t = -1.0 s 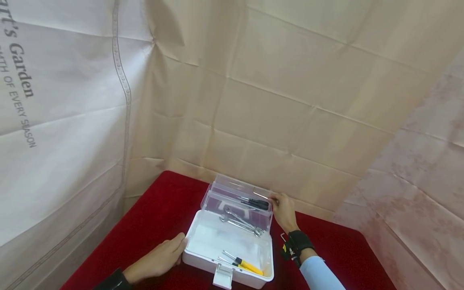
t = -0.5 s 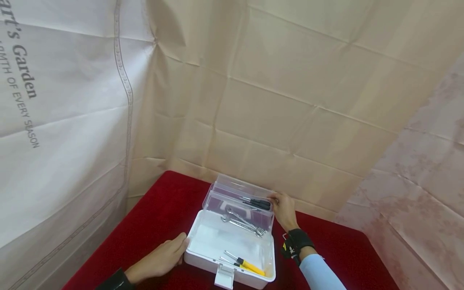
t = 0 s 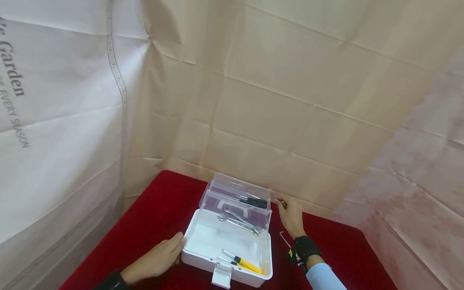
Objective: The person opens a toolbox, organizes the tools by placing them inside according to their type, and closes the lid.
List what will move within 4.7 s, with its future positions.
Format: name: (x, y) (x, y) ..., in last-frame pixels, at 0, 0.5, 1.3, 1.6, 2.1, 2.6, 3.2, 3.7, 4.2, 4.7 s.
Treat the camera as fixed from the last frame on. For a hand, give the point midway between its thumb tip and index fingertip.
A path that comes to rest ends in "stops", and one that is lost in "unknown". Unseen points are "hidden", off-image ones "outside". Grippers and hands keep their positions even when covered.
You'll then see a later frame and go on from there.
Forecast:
silver hex key: (285, 239) (285, 239) (285, 239) (288, 238) (288, 239) (289, 241) (293, 233) (293, 227) (288, 216) (286, 213)
right hand: (275, 200) (294, 247) (293, 247) (294, 242) (294, 243) (296, 244) (298, 238) (298, 231) (293, 221) (291, 218)

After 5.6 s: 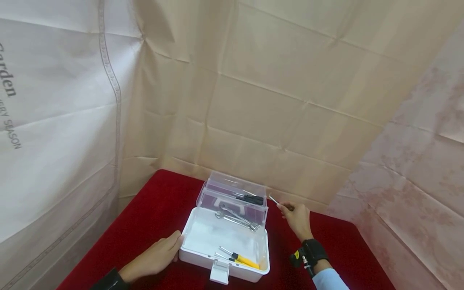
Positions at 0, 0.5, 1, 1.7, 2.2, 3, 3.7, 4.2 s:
silver hex key: (276, 201) (273, 198) (268, 195) (261, 192) (258, 192) stops
right hand: (280, 205) (276, 201) (271, 198) (264, 194) (262, 193) (266, 202) (260, 217) (264, 214)

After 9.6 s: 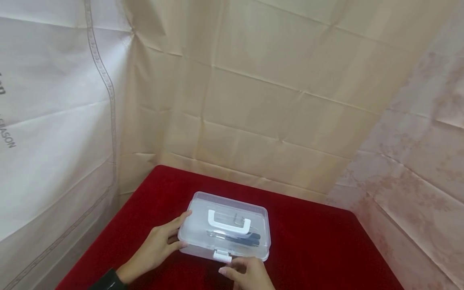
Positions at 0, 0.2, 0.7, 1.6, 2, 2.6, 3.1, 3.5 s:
right hand: (223, 271) (226, 264) (226, 246) (224, 241) (223, 241) (256, 234) (253, 247) (254, 247)

